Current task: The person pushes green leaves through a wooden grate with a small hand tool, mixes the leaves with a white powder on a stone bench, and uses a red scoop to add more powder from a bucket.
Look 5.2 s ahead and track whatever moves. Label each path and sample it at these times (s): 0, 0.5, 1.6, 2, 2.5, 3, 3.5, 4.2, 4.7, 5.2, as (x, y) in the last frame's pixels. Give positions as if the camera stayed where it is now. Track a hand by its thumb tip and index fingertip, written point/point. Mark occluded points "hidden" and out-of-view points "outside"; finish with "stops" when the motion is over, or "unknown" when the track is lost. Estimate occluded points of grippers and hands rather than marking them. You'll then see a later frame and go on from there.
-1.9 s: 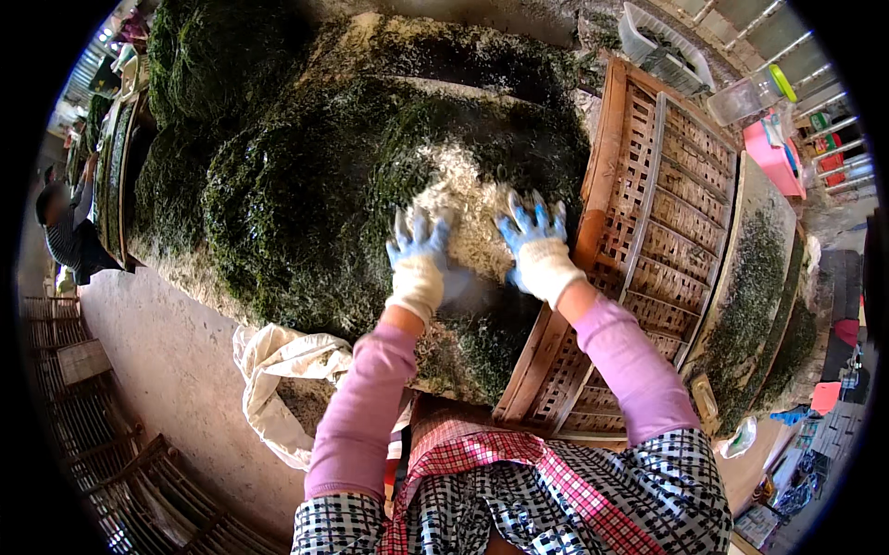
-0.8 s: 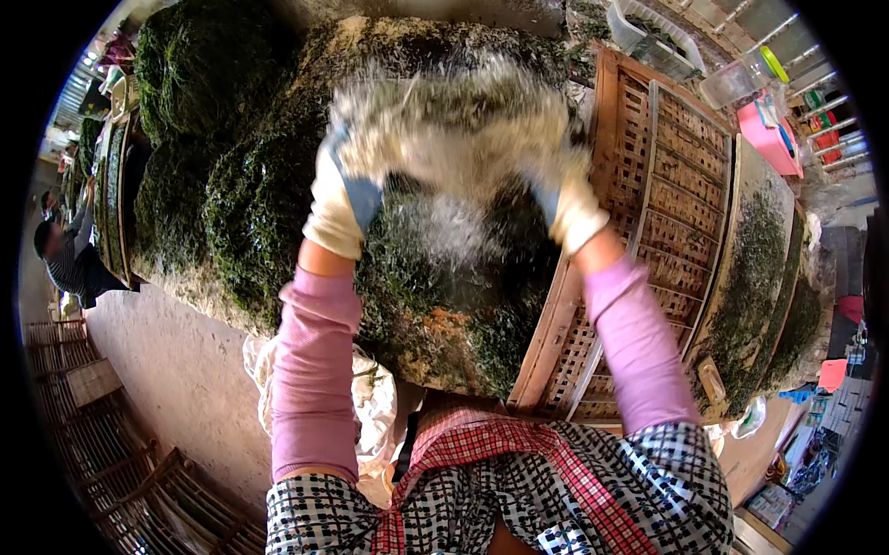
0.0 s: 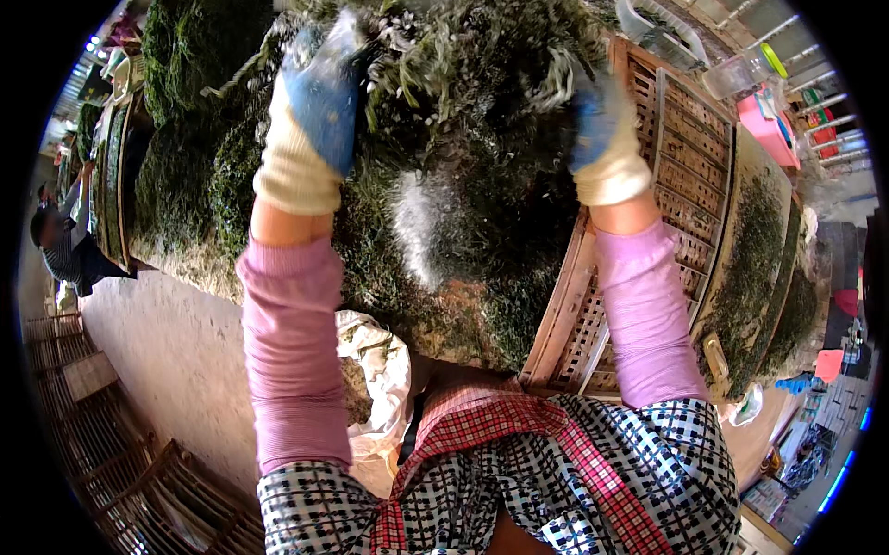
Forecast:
bunch of green leaves: (465, 76) (472, 158) (465, 175) (467, 133) (457, 66) (452, 146) (484, 82) (453, 74) (463, 178) (449, 70)
left hand: (347, 59)/(347, 29) (401, 195)/(366, 172) (353, 253)/(357, 239) (384, 160)/(394, 144) (392, 30)/(389, 22) (445, 205)/(428, 192) (386, 102)/(412, 82) (348, 60)/(362, 21) (445, 260)/(447, 253) (313, 37)/outside
right hand: (557, 65)/(538, 50) (524, 231)/(574, 221) (557, 139)/(552, 131) (540, 98)/(509, 96) (521, 23)/(482, 34) (532, 142)/(530, 136) (633, 50)/(567, 37) (587, 26)/(593, 10) (517, 237)/(517, 225) (676, 56)/(631, 12)

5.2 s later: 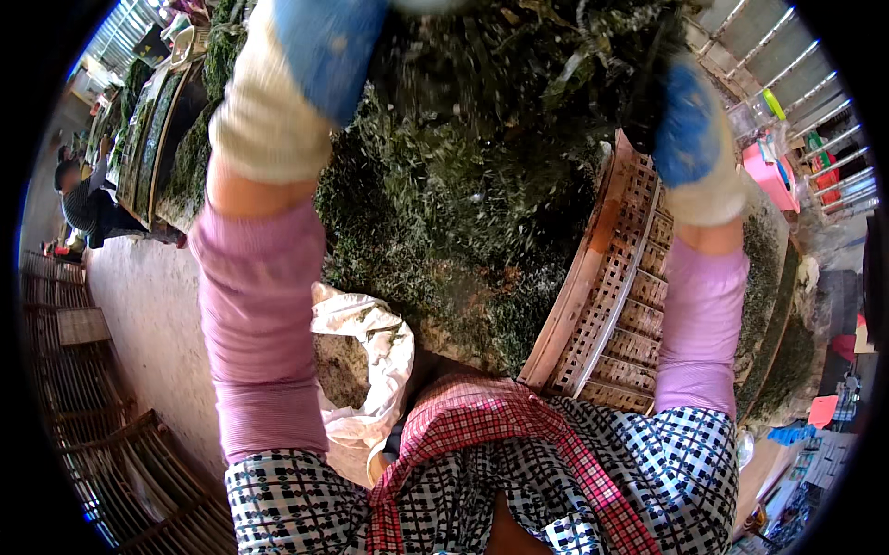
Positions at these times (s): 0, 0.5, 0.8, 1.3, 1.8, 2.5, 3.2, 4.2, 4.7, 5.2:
bunch of green leaves: (507, 83) (486, 133) (499, 184) (487, 218) (479, 203) (499, 180) (495, 234) (515, 164) (498, 202) (528, 168)
left hand: (424, 44)/(433, 16) (430, 10)/outside (402, 196)/(389, 173) (412, 274)/(394, 258) (394, 263)/(392, 254) (410, 264)/(394, 242) (395, 267)/(393, 260) (391, 242)/(385, 231) (463, 227)/(458, 223) outside
right hand: (657, 87)/(631, 58) (611, 19)/(590, 11) (567, 85)/(577, 82) (462, 141)/(472, 105) (485, 114)/(491, 112) (582, 47)/(583, 32) (492, 127)/(493, 122) (535, 58)/(539, 25) (535, 231)/(541, 212) (641, 25)/(660, 6)

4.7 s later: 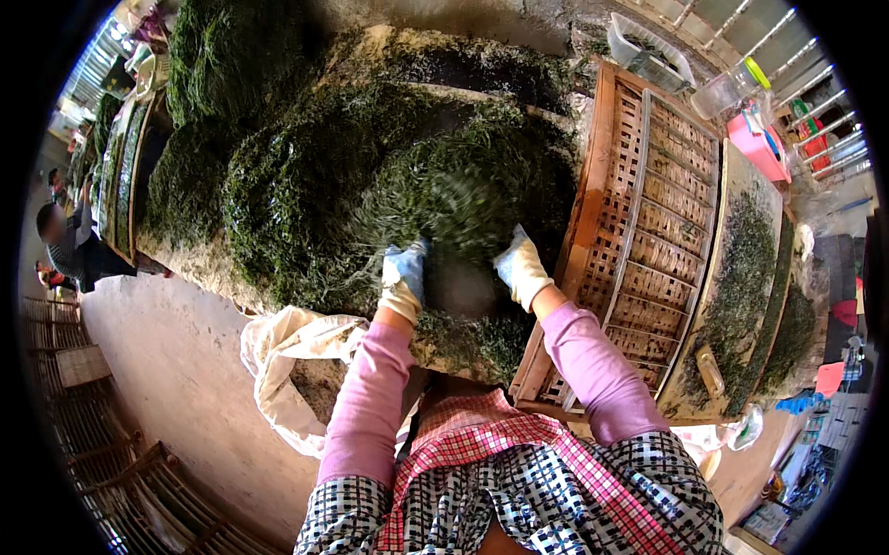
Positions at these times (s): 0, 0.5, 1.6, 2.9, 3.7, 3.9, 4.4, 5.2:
bunch of green leaves: (458, 201) (465, 155) (474, 173) (472, 218) (486, 173) (515, 158) (465, 160) (465, 160)
left hand: (423, 235)/(418, 231) outside outside (426, 303)/(395, 272) (450, 212)/(439, 200) (472, 126)/(461, 105) (343, 342)/(332, 328) (317, 379)/(319, 377)
right hand: (502, 228)/(506, 206) outside (579, 58)/(568, 6) (496, 287)/(540, 279) (477, 238)/(506, 209) (526, 151)/(539, 121) (446, 264)/(447, 248) (312, 355)/(312, 333)

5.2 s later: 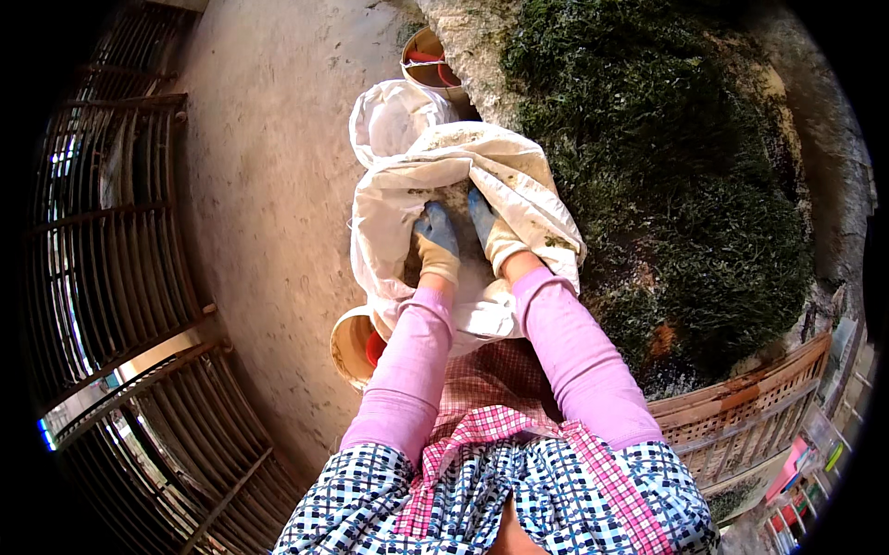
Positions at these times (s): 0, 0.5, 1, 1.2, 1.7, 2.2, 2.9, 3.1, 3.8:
bunch of green leaves: (597, 83) (597, 83) (597, 83) (597, 83) (610, 41) outside outside outside (680, 14)
handful of white powder: (464, 239) (454, 224) (639, 38) (635, 50) (609, 37) outside hidden hidden hidden
left hand: (430, 211)/(427, 207) (431, 225)/(447, 204) (622, 19)/(615, 6) (600, 82)/(591, 19) (599, 42)/(585, 32) outside outside outside outside
right hand: (467, 195)/(485, 173) (485, 205)/(472, 190) (669, 53)/(676, 49) (648, 122)/(674, 80) (646, 78)/(649, 51) (754, 24)/(748, 13) (740, 26)/(731, 16) (726, 61)/(724, 64) (743, 52)/(729, 39)

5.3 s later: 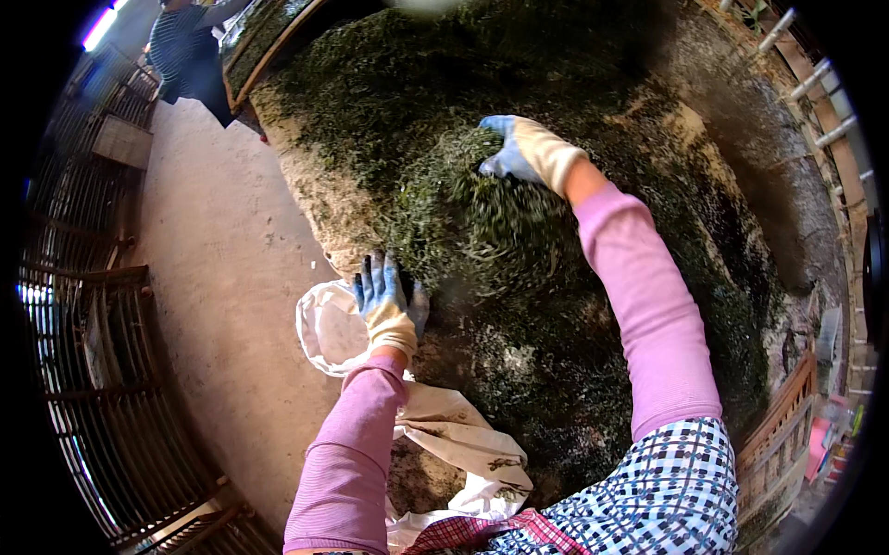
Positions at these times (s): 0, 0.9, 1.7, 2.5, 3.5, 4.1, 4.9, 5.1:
bunch of green leaves: (479, 208) (525, 185) (503, 216) (602, 197) hidden (751, 535) (753, 533) (746, 547)
left hand: (413, 287)/(387, 256) (409, 288)/(385, 256) (406, 285)/(384, 252) (407, 281)/(384, 249) (466, 359)/(436, 303) outside/(690, 550) (720, 552)/(733, 532) outside/(716, 546)
right hand: (482, 167)/(483, 124) (420, 214)/(424, 157) (547, 232)/(572, 157) (666, 189)/(640, 174) unknown

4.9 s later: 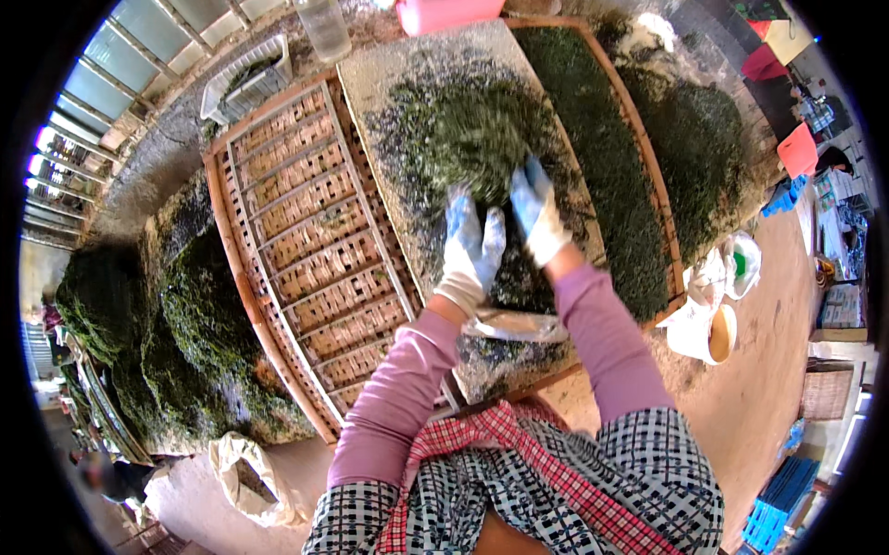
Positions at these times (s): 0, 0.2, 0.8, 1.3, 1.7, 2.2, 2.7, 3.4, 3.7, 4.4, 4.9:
wooden hand tool with handle: (517, 326) (517, 326) (519, 366) (473, 209) (499, 300) (546, 342) stops
bunch of green leaves: (479, 139) (475, 166) (475, 166) (475, 166) (475, 166) (475, 166) (474, 136) (488, 145) (494, 154) (477, 162) (477, 162)
left hand: (495, 218)/(466, 190) (460, 273)/(451, 242) (403, 355)/(391, 329) (391, 371)/(381, 346) (417, 365)/(401, 336) (443, 282)/(411, 253) (446, 210)/(416, 188) (432, 228)/(398, 204) (403, 291)/(368, 257) (265, 380)/(260, 356) (243, 401)/(217, 388)
right hand: (550, 178)/(538, 159) (541, 199)/(547, 167) (532, 358)/(533, 350) (497, 193)/(502, 196) (519, 305)/(524, 285) (572, 308)/(596, 277) (494, 162)/(509, 131) (510, 205)/(525, 173) (518, 233)/(530, 202) (338, 339)/(334, 309) (262, 358)/(250, 334)

